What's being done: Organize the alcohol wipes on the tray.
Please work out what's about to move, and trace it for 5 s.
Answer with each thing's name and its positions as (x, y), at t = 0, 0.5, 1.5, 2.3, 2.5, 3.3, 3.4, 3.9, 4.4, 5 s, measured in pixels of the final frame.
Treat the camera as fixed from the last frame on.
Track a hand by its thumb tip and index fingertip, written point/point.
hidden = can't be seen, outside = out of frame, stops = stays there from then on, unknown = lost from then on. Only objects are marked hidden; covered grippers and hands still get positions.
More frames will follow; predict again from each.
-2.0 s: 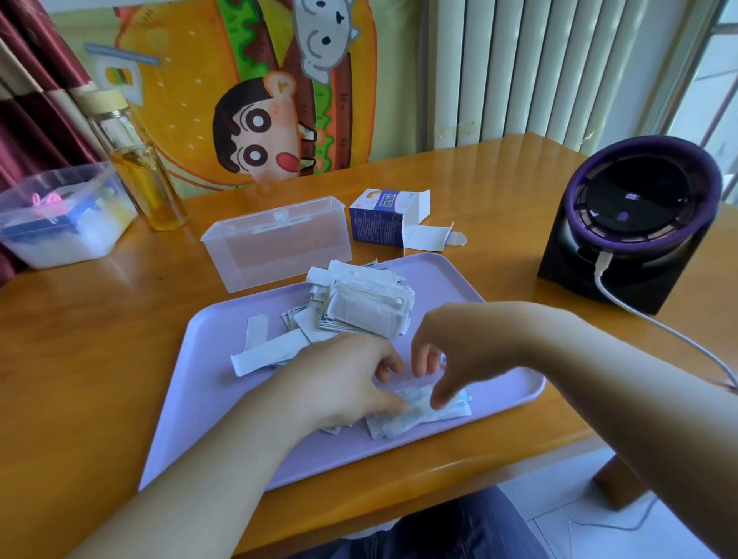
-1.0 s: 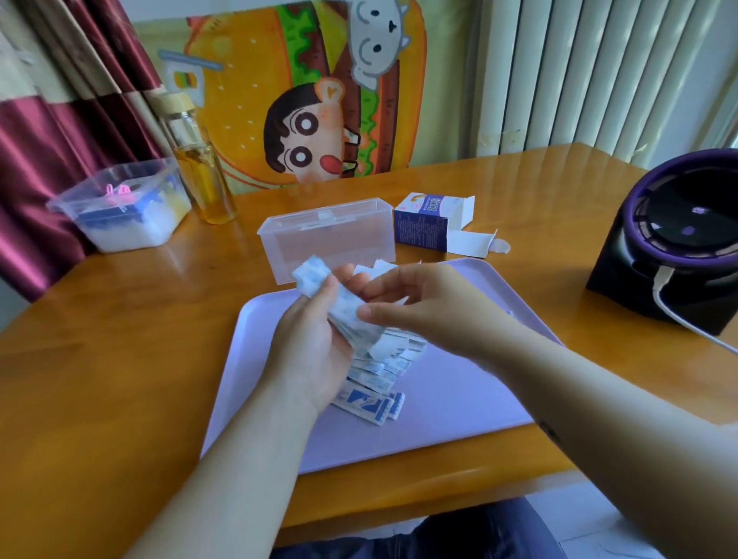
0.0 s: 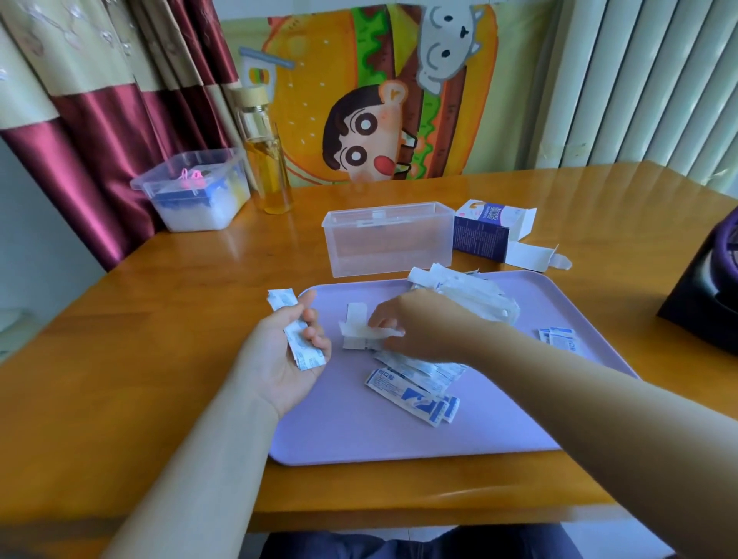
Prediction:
stack of narrow pale patterned wipe packets: (296, 330) (326, 325) (323, 334) (360, 352) (356, 352) (395, 368) (400, 370) (403, 355) (447, 357) (441, 339)
pair of long white wipe packets: (371, 332) (399, 301) hidden hidden hidden hidden hidden hidden hidden hidden
mixed handful of wipe packets: hidden hidden (404, 332) (401, 326) (399, 331) (409, 314) (408, 318) (524, 303) hidden hidden
left hand: (310, 300)/(320, 288) (345, 287)/(346, 284) (321, 293)/(312, 273) (403, 312)/(406, 313) (398, 318)/(399, 313) (414, 290)/(448, 305) (425, 302)/(447, 296) (413, 305)/(417, 309) (465, 315)/(472, 307) (473, 329)/(496, 326)
right hand: (377, 332)/(365, 320) (392, 300)/(388, 299) (416, 343)/(420, 334) (405, 331)/(393, 331) (408, 326)/(406, 330) (412, 325)/(427, 328) (410, 328)/(420, 342) (521, 307)/(522, 270) (481, 429)/(484, 265) (428, 406)/(403, 249)

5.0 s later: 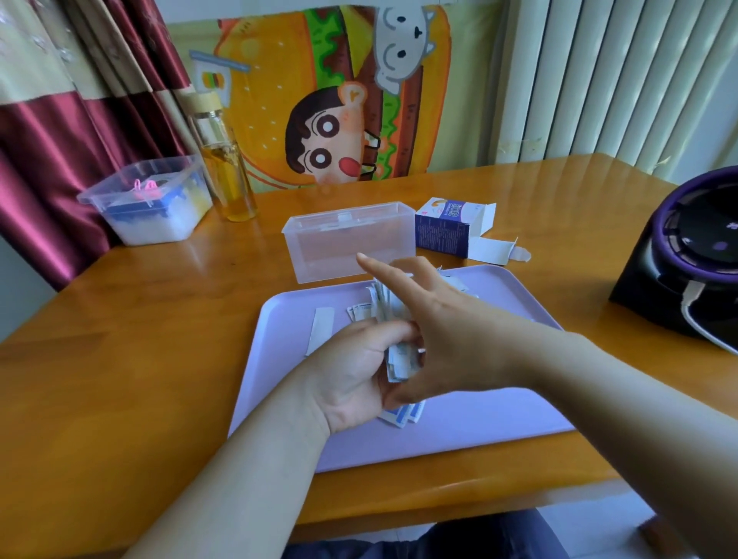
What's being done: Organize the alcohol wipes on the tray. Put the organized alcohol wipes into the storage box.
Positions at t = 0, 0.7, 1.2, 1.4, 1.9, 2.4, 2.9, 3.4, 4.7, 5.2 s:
stack of narrow pale patterned wipe packets: (398, 340) (353, 302) (239, 284) (223, 291) (219, 298) (224, 315) (276, 319) (324, 325) (338, 245) (357, 160)
single narrow white wipe packet: (321, 330) (321, 330) (321, 330) (321, 330) (310, 337) (298, 326) (297, 336) hidden hidden hidden
left hand: (429, 328)/(450, 323) (392, 315)/(393, 315) (272, 260)/(287, 266) (255, 265)/(271, 270) (249, 269)/(266, 272) (250, 287)/(264, 292) (303, 289)/(319, 294) (361, 321)/(369, 319) (350, 257)/(353, 222) (281, 192)/(270, 198)
right hand: (389, 408)/(355, 252) (322, 275)/(317, 275) (334, 299)/(309, 299) (325, 307)/(291, 312) (328, 329)/(321, 309) (322, 315)/(320, 315) (297, 353)/(284, 315) (318, 383)/(288, 280) (327, 271)/(320, 262) (355, 166)/(354, 159)

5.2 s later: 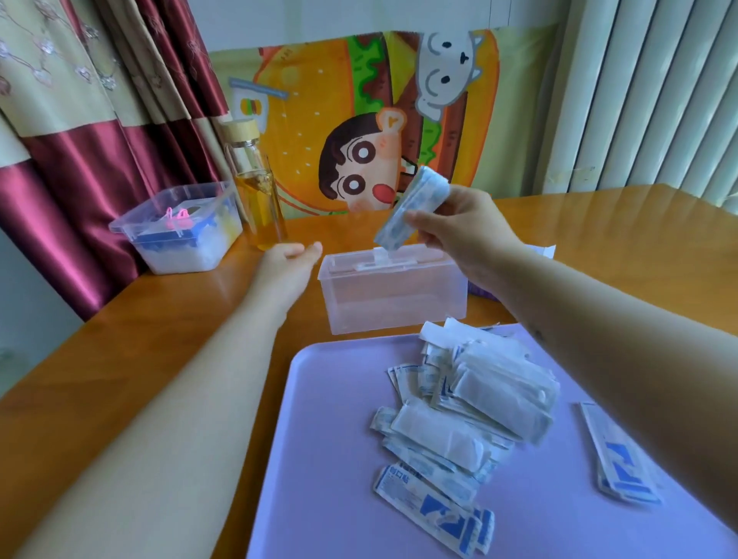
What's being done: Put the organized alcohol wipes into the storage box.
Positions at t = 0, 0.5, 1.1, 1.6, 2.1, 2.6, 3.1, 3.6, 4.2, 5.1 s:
stack of narrow pale patterned wipe packets: (412, 209) (360, 277) (340, 317) stops
small bunch of blue-printed wipe packets: (434, 509) (434, 509) (434, 509) (434, 509) (434, 509) (434, 509) (441, 496) (445, 505) (391, 405) (457, 448)
small bunch of blue-printed wipe packets: (620, 454) (620, 454) (620, 454) (620, 454) (620, 454) (620, 454) (647, 489) (656, 491) (584, 468) hidden
left hand: (319, 238)/(306, 241) (330, 272)/(325, 275) (330, 272)/(324, 274) (334, 270)/(325, 273) (332, 275)/(338, 271) (431, 393)/(458, 393) (453, 531)/(476, 493) (450, 521)/(476, 496) (440, 397)/(450, 409) (510, 461)/(534, 433)
right hand: (408, 214)/(407, 205) (365, 283)/(365, 281) (344, 306)/(354, 312) (348, 290)/(353, 288) (396, 269)/(384, 276) (601, 419)/(600, 395) (634, 499)/(605, 412) (615, 477)/(614, 447) (542, 431)/(541, 416) (462, 551)/(426, 357)

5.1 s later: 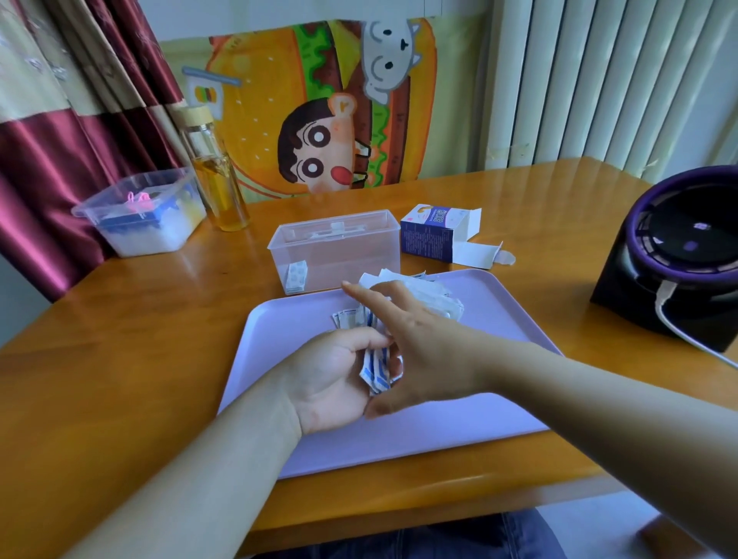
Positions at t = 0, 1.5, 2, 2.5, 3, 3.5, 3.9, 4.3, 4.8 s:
small bunch of blue-printed wipe packets: (376, 355) (379, 321) (343, 275) (333, 185) (323, 270) (317, 277) stops
left hand: (398, 344)/(421, 327) (399, 344)/(409, 349) (361, 304)/(355, 304) (283, 225)/(289, 217) (295, 252)/(303, 256) (298, 254)/(305, 256) (296, 252)/(305, 253) (293, 260)/(299, 238) (362, 357)/(369, 335)
right hand: (367, 413)/(339, 278) (378, 334)/(359, 284) (341, 287)/(333, 289) (338, 179)/(337, 180) (330, 268)/(334, 271) (319, 274)/(330, 271) (313, 263)/(331, 264) (325, 235)/(346, 246) (365, 352)/(363, 337)

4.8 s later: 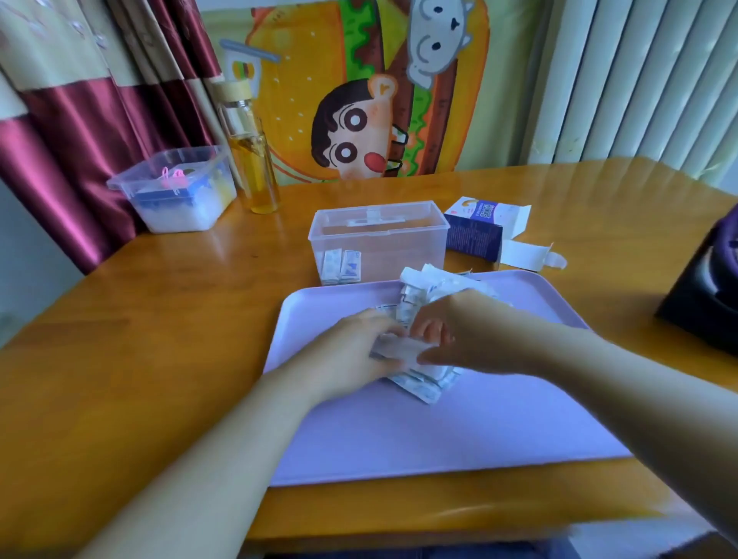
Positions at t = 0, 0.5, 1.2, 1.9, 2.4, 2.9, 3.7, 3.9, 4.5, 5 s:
few white-backed blue wipe packets: (404, 350) (401, 359) (411, 316) (396, 300) (362, 314) (339, 337) (355, 365) (355, 379) (354, 378) (358, 384)
stack of wide pale patterned wipe packets: (420, 385) (420, 385) (420, 385) (420, 385) (420, 385) (420, 385) (391, 399) (385, 409) (382, 414) (382, 423)
left hand: (406, 357)/(413, 334) (396, 363)/(398, 341) (381, 305)/(380, 280) (385, 305)/(397, 293) (353, 302)/(381, 291) (333, 294)/(355, 288) (382, 402)/(375, 370) (377, 424)/(379, 377) (376, 423)/(377, 361) (376, 427)/(366, 393)
right hand: (412, 353)/(408, 337) (409, 359)/(412, 340) (419, 331)/(432, 333) (420, 303)/(419, 301) (381, 316)/(382, 324) (355, 326)/(358, 337) (399, 409)/(410, 372) (394, 426)/(390, 378) (379, 422)/(358, 359) (379, 432)/(386, 390)

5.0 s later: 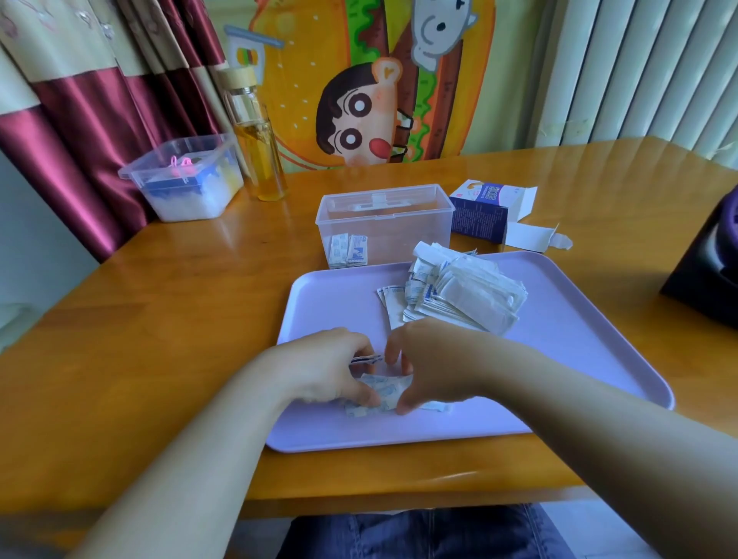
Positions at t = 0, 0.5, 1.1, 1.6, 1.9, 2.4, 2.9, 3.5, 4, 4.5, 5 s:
few white-backed blue wipe packets: (366, 360) (340, 338) (357, 349) (362, 366) (350, 336) (354, 324) (386, 313) (355, 337) (350, 323) (342, 301) (351, 294)
stack of wide pale patterned wipe packets: (390, 392) (374, 355) (391, 371) (402, 401) (414, 394) stops
thick bunch of white-backed blue wipe packets: (481, 294) (481, 294) (481, 294) (481, 294) (470, 290) (483, 283) (401, 285) (405, 323) (413, 316) (428, 295) (412, 293)
left hand: (384, 399)/(373, 369) (365, 354)/(364, 337) (381, 367)/(372, 361) (381, 382)/(360, 380) (383, 344)/(369, 336) (384, 329)/(377, 330) (419, 291)/(428, 319) (400, 313)/(418, 305) (395, 315)/(401, 309) (388, 292)/(388, 284) (389, 279)/(392, 269)
right hand: (387, 403)/(392, 365) (386, 357)/(389, 347) (408, 369)/(406, 355) (429, 372)/(422, 365) (466, 308)/(478, 271) (489, 282)/(494, 277) (413, 318)/(418, 317) (391, 310)/(403, 314) (410, 310)/(410, 318) (425, 292)/(405, 288) (409, 292)/(397, 286)

